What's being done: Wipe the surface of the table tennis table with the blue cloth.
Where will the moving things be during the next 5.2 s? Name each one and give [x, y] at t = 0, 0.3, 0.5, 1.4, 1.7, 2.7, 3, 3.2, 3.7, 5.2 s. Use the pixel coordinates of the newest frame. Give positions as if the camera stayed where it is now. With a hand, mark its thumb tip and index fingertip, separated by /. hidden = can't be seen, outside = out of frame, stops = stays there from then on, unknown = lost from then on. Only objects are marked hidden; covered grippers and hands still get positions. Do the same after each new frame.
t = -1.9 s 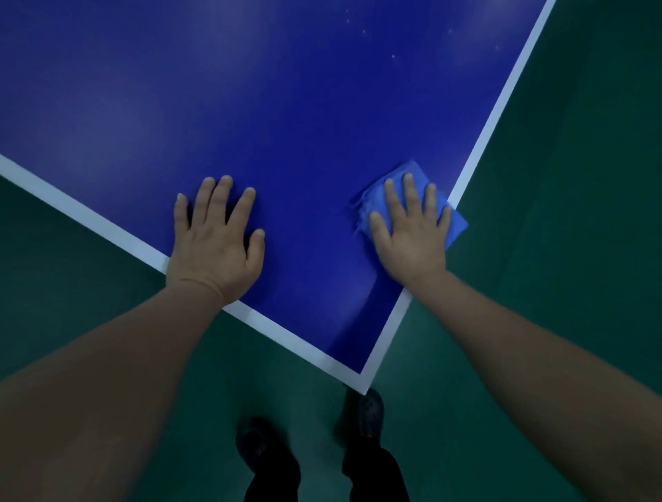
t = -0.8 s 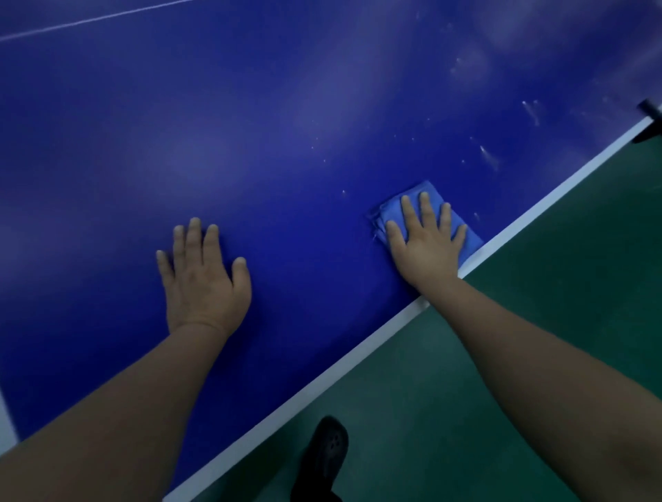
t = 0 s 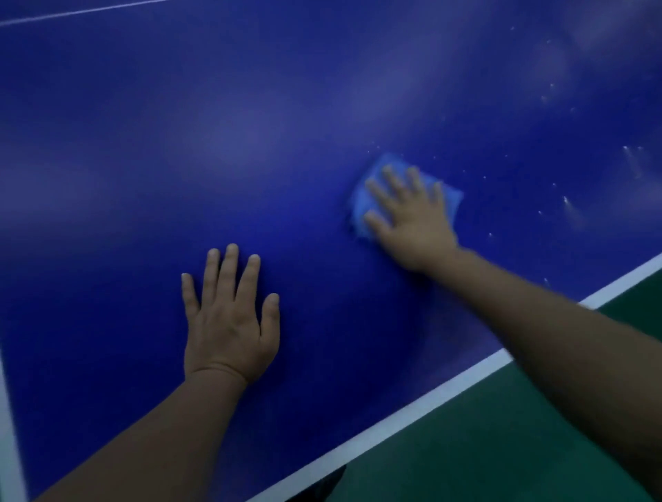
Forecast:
folded blue cloth: [404, 203] [362, 216] [439, 195] [353, 164] [397, 136] [482, 223] [435, 210] [531, 245] [503, 270] [531, 272]
left hand: [270, 293]/[250, 256] [269, 293]/[249, 257] [267, 292]/[247, 256] [267, 297]/[249, 259] [267, 298]/[248, 261] [269, 296]/[248, 261] [269, 295]/[247, 259] [270, 295]/[246, 258] [275, 294]/[258, 255] [444, 243]/[408, 216]
right hand: [369, 213]/[372, 182] [324, 233]/[330, 198] [402, 200]/[412, 171] [315, 174]/[324, 143] [362, 145]/[370, 119] [448, 233]/[454, 202] [397, 218]/[409, 187] [496, 242]/[509, 217] [468, 275]/[474, 240] [507, 290]/[491, 257]

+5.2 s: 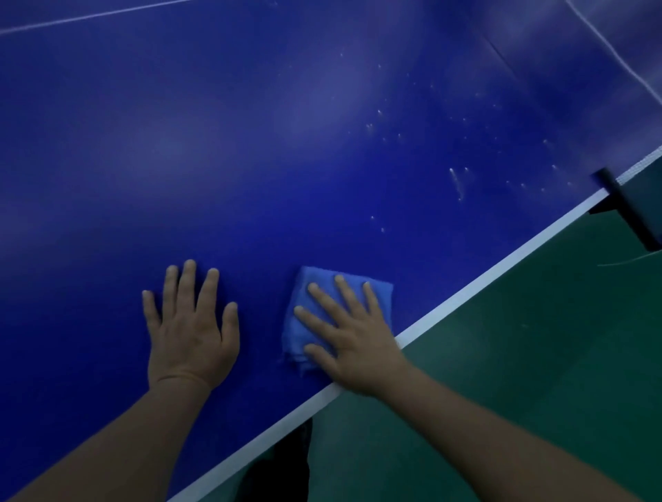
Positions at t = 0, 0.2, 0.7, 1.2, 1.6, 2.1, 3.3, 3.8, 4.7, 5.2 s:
folded blue cloth: [338, 318] [459, 264] [379, 217] [334, 222] [305, 217] [281, 172] [352, 167] [327, 158] [346, 46] [356, 47]
left hand: [229, 303]/[208, 272] [228, 303]/[208, 272] [224, 302]/[207, 273] [226, 304]/[208, 276] [224, 301]/[206, 276] [218, 300]/[198, 276] [254, 241]/[221, 237] [223, 155]/[189, 145] [220, 148]/[188, 148] [219, 152]/[187, 150]
right hand: [309, 341]/[302, 305] [427, 257]/[441, 233] [350, 232]/[351, 202] [313, 241]/[312, 213] [272, 237]/[273, 204] [241, 193]/[239, 165] [331, 195]/[311, 179] [311, 188]/[288, 173] [315, 42]/[317, 26] [325, 46]/[324, 38]

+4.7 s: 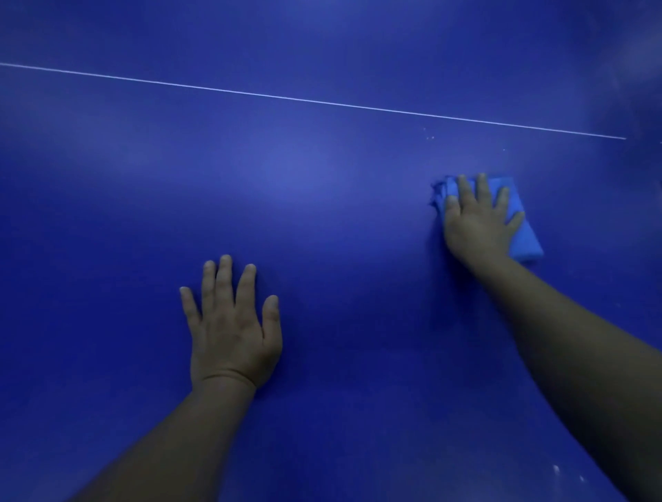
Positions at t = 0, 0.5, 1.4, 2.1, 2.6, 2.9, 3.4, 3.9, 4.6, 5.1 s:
folded blue cloth: [489, 218] [501, 227] [399, 181] [317, 129] [364, 143] [494, 152] [466, 141] [461, 217] [503, 288] [510, 483]
left hand: [268, 297]/[244, 265] [266, 297]/[243, 267] [265, 298]/[241, 271] [266, 301]/[240, 270] [268, 301]/[242, 271] [269, 299]/[243, 269] [269, 299]/[242, 270] [269, 296]/[244, 266] [273, 297]/[248, 261] [281, 436]/[267, 369]
right hand: [454, 200]/[465, 180] [461, 213]/[467, 193] [360, 169]/[368, 145] [283, 126]/[283, 105] [331, 137]/[335, 115] [465, 127]/[477, 115] [431, 136]/[434, 116] [429, 239]/[414, 213] [454, 291]/[452, 254] outside/[443, 440]

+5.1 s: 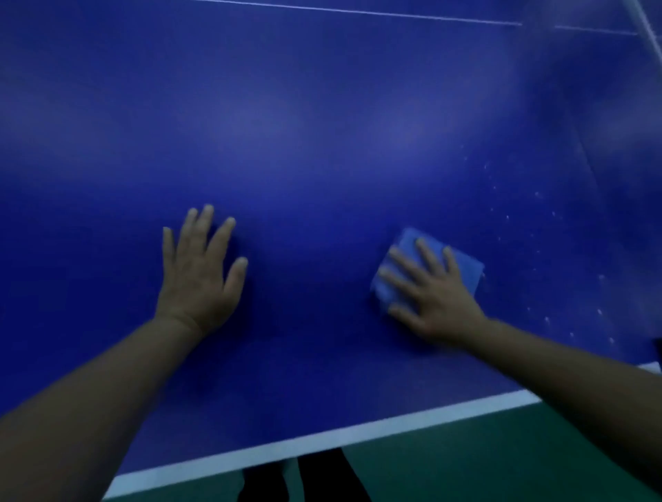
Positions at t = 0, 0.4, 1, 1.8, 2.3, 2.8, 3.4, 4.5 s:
folded blue cloth: [426, 277] [401, 349] [379, 371] [460, 349] [538, 329] [585, 329] [515, 322] [476, 285]
left hand: [241, 260]/[225, 222] [216, 374]/[199, 329] [214, 374]/[199, 327] [215, 375]/[201, 326] [279, 381]/[257, 338] [421, 360]/[391, 318] [413, 359]/[387, 320] [413, 343]/[382, 313]
right hand: [386, 300]/[378, 265] [354, 376]/[353, 333] [333, 398]/[332, 351] [423, 324]/[448, 297] [502, 312]/[513, 283] [558, 312]/[560, 283] [479, 326]/[472, 291] [444, 302]/[433, 269]

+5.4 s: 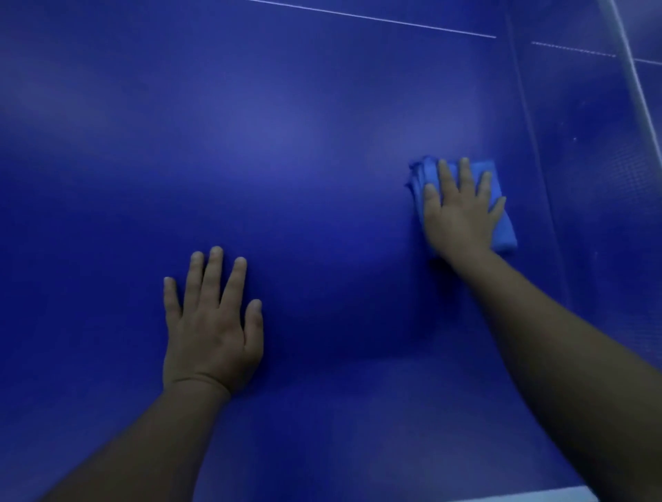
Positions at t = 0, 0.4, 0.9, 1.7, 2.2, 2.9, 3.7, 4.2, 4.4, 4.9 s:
folded blue cloth: [462, 206] [458, 214] [327, 157] [394, 190] [443, 157] [346, 106] [370, 46] [359, 40] [439, 72] [456, 84]
left hand: [252, 299]/[234, 258] [252, 299]/[233, 260] [249, 301]/[231, 261] [257, 305]/[236, 267] [279, 178]/[252, 147] [278, 183]/[251, 159] [278, 185]/[251, 158] [278, 188]/[250, 161] stops
right hand: [433, 186]/[448, 162] [421, 208]/[429, 182] [292, 158]/[290, 129] [359, 175]/[374, 146] [409, 140]/[424, 118] [307, 108]/[309, 82] [339, 26]/[349, 9] [327, 24]/[335, 5] [416, 49]/[436, 38] [431, 64]/[450, 50]

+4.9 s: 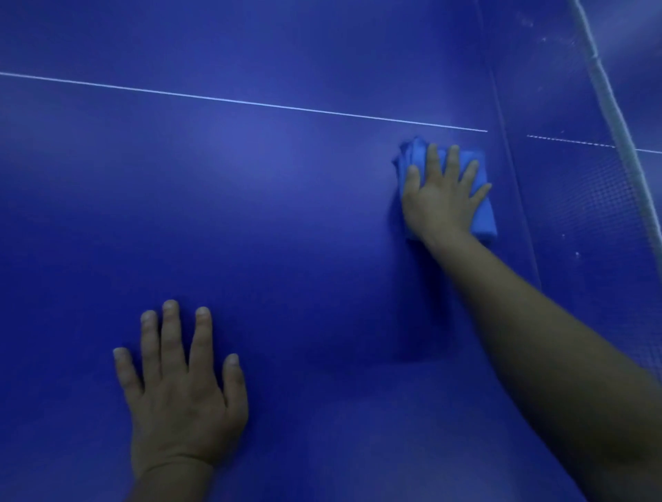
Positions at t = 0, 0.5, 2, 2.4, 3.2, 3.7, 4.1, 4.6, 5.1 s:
folded blue cloth: [446, 191] [485, 203] [455, 449] [443, 311] [474, 392] [506, 330] [440, 376] outside outside
left hand: [228, 357]/[192, 314] [229, 355]/[192, 314] [229, 356]/[192, 311] [235, 356]/[195, 306] [327, 486]/[311, 414] [323, 486]/[308, 415] [332, 493]/[309, 413] outside/[328, 419] outside/[331, 421]
right hand: [417, 170]/[439, 150] [456, 178]/[479, 164] outside/[411, 474] [403, 342]/[392, 296] [425, 396]/[428, 344] [475, 303]/[496, 277] [409, 349]/[439, 317] outside outside

